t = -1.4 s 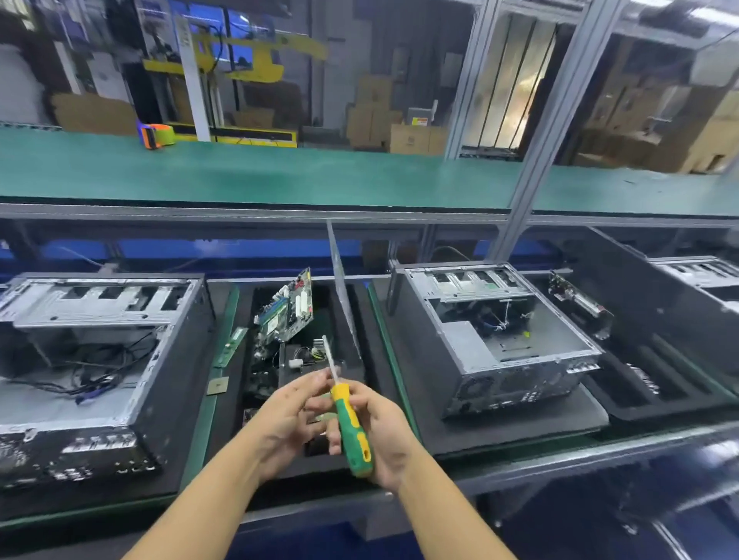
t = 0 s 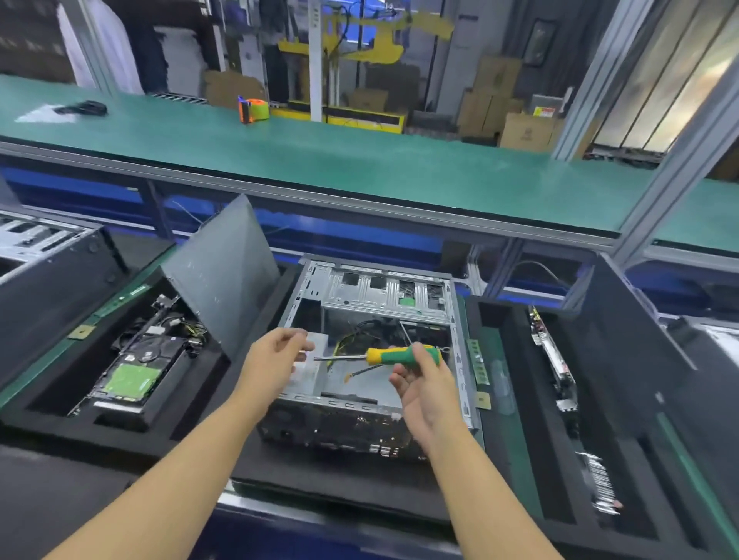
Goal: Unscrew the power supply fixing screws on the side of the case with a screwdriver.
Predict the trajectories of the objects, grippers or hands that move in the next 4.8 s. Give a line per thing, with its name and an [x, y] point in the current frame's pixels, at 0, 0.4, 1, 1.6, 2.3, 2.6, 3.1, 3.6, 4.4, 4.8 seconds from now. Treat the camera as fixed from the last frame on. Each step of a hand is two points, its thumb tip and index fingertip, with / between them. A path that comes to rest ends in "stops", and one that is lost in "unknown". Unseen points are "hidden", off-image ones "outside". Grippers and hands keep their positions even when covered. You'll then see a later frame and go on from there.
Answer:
green and yellow screwdriver: [383, 356] [372, 349] [295, 339] [288, 344] [310, 336] [273, 351] [213, 451] [190, 455] [189, 454] [197, 458]
open computer case with power supply: [367, 350] [310, 342] [248, 330] [247, 331] [266, 330] [275, 331] [272, 342] stops
left hand: [300, 333]/[307, 334] [238, 337]/[243, 317] [184, 320]/[190, 306] [188, 329]/[174, 302] [195, 317]/[192, 320] [191, 318]/[187, 306] [197, 358]/[225, 341] [209, 390]/[230, 364] stops
right hand: [410, 346]/[409, 348] [397, 341]/[397, 344] [323, 327]/[323, 330] [309, 337]/[314, 342] [327, 335]/[335, 339] [276, 376]/[282, 372] [219, 456]/[201, 455] [189, 450]/[187, 429] [192, 450]/[190, 432] [194, 458]/[184, 462]

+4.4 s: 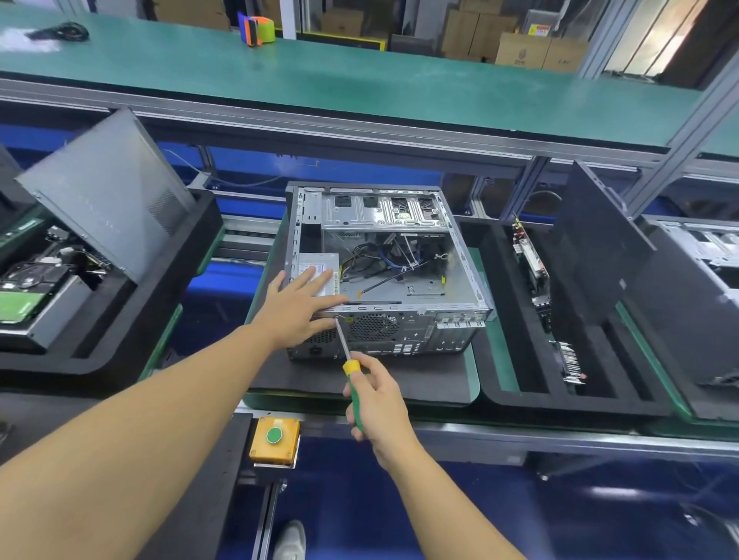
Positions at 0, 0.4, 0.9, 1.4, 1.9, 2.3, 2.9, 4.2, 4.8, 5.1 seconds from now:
green and yellow screwdriver: [352, 372] [356, 376] [350, 375] [334, 372] [338, 375] [344, 375] [338, 376] [347, 375] stops
right hand: [353, 368]/[347, 354] [354, 376]/[343, 381] [349, 373]/[334, 376] [329, 372]/[324, 386] [329, 375]/[328, 384] [345, 373]/[323, 386] [336, 380]/[324, 390] [331, 376]/[336, 386] [332, 375]/[337, 384] [337, 376]/[330, 385]

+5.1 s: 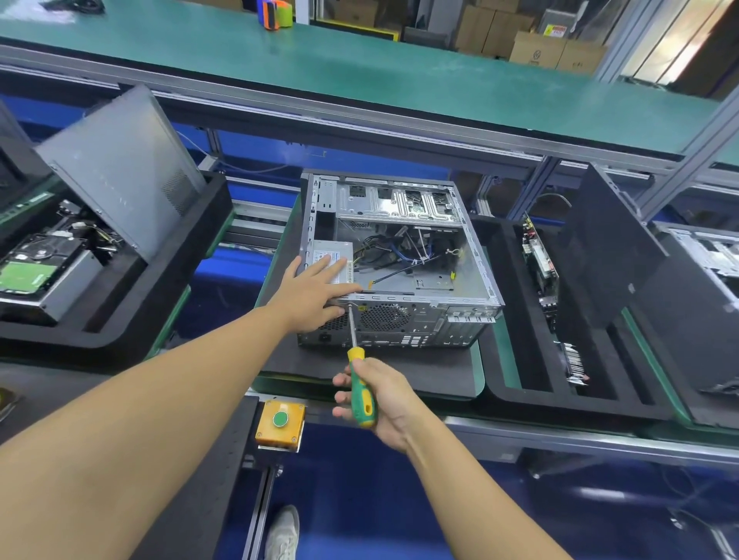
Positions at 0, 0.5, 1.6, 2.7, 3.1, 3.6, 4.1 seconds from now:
green and yellow screwdriver: [357, 364] [350, 362] [354, 365] [355, 368] [363, 367] [423, 341] [489, 334]
left hand: [344, 307]/[361, 283] [343, 307]/[360, 283] [343, 307]/[361, 284] [357, 306]/[354, 314] [351, 312]/[358, 314] [400, 338]/[397, 353] [469, 325]/[464, 346]
right hand: [349, 363]/[342, 371] [344, 368]/[336, 375] [358, 366]/[334, 375] [354, 363]/[335, 373] [349, 372]/[356, 370] [400, 342]/[398, 339] [464, 334]/[462, 338]

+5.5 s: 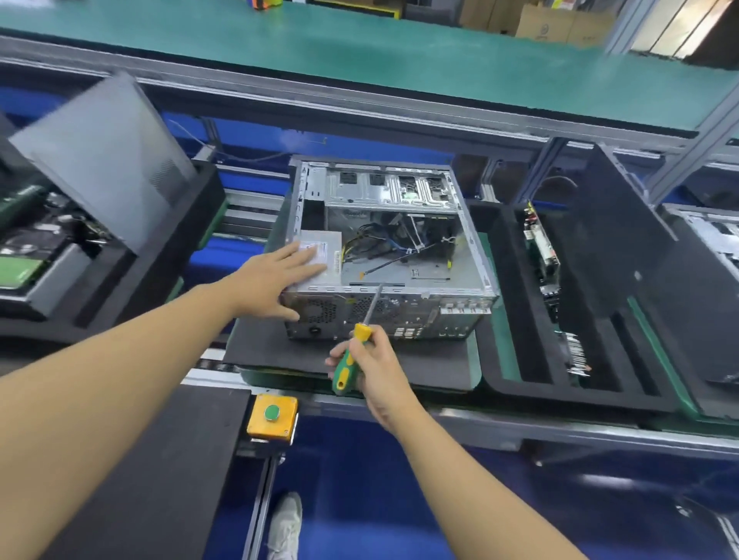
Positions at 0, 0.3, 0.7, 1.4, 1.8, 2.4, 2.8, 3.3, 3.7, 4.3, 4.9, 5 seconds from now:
green and yellow screwdriver: [359, 337] [321, 392] [309, 379] [300, 380] [293, 381] stops
right hand: [349, 342]/[349, 341] [314, 397]/[311, 399] [307, 383]/[302, 363] [299, 381]/[286, 380] [291, 377]/[284, 389] [289, 379]/[281, 386] [291, 379]/[281, 392] [289, 379]/[283, 394] [291, 377]/[282, 391] [280, 381]/[292, 385] [291, 368]/[283, 379] [293, 377]/[276, 382]

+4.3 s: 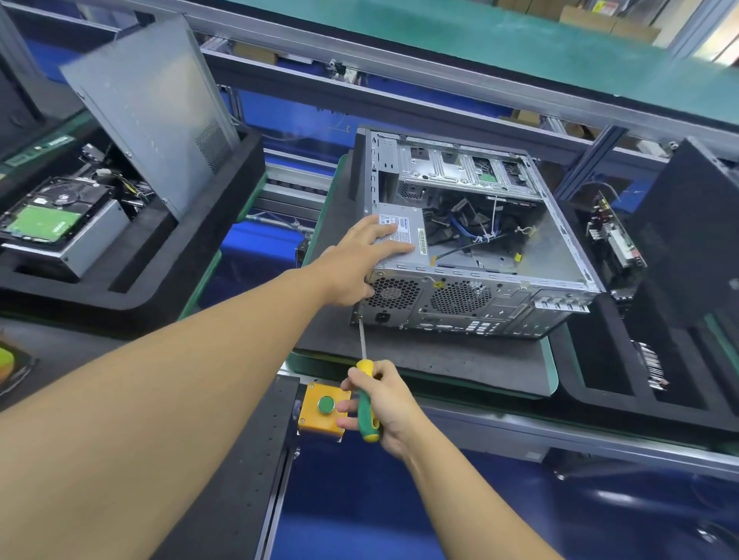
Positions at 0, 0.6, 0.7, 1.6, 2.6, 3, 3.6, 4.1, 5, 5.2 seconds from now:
green and yellow screwdriver: [365, 375] [363, 375] [360, 376] [362, 378] [363, 380] [365, 377] [368, 382] [459, 363] [638, 338] [645, 336]
left hand: [366, 291]/[406, 244] [367, 291]/[407, 244] [366, 291]/[406, 244] [370, 290]/[409, 243] [364, 336]/[362, 338] [368, 332]/[361, 334] [363, 320]/[364, 325] [431, 361]/[432, 374] [557, 328]/[554, 337] [559, 339]/[548, 350]
right hand: [347, 370]/[357, 376] [361, 356]/[352, 368] [363, 367]/[343, 371] [357, 360]/[344, 382] [366, 372]/[349, 388] [351, 379]/[355, 387] [369, 376]/[351, 387] [431, 364]/[431, 361] [626, 349]/[623, 346] [627, 340]/[625, 342]

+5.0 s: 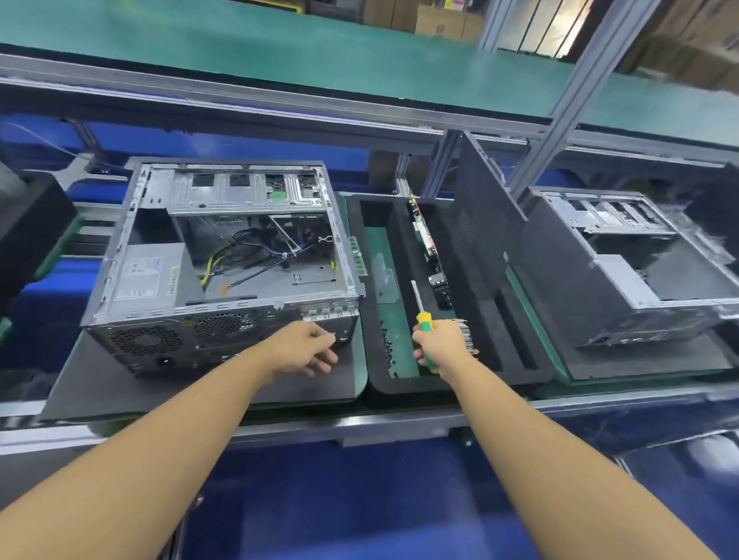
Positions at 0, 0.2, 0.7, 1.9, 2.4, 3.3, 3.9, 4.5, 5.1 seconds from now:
green and yellow screwdriver: [425, 323] [422, 322] [342, 341] [202, 421] [195, 417] [193, 421] [186, 423] [189, 424] [193, 422]
left hand: [333, 335]/[335, 344] [325, 348]/[324, 359] [157, 338]/[157, 260] [180, 333]/[165, 255] stops
right hand: [417, 335]/[413, 333] [410, 329]/[407, 331] [329, 339]/[325, 342] [204, 415]/[193, 395] [195, 411]/[197, 396] [191, 422]/[188, 447] [191, 420]/[168, 438] [193, 426]/[162, 447] [192, 420]/[179, 438]

